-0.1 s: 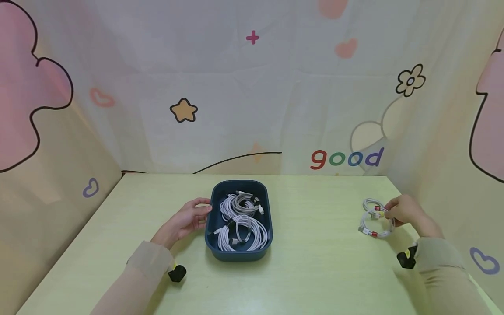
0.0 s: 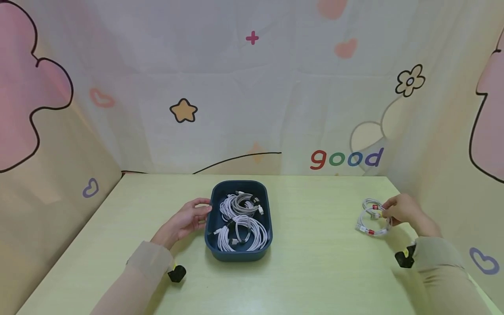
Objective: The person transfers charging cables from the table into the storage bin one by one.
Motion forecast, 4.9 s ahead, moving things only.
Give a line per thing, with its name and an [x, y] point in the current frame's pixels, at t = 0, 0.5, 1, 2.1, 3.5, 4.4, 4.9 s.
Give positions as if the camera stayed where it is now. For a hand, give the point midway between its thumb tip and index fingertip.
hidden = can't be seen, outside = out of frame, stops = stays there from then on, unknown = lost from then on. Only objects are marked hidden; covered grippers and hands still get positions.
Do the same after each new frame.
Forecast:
coiled white cable with red ties: [374, 222] [359, 215] [344, 209] [315, 203] [273, 210] [248, 231] [248, 231]
right hand: [377, 209] [362, 205] [347, 199] [318, 193] [278, 197] [294, 187] [359, 189]

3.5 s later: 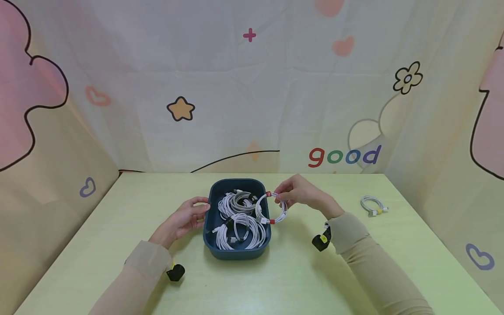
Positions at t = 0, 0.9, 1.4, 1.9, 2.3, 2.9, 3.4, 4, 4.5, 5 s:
coiled white cable with red ties: [271, 208] [247, 230] stops
small white cable with yellow tie: [373, 207] [373, 207] [371, 206] [369, 205] [366, 209] [355, 203] [342, 201] [330, 197] [318, 196] [304, 196]
right hand: [276, 195] [292, 185] [357, 187] [370, 200] [368, 200] [357, 196] [345, 194] [332, 189] [322, 187] [309, 188]

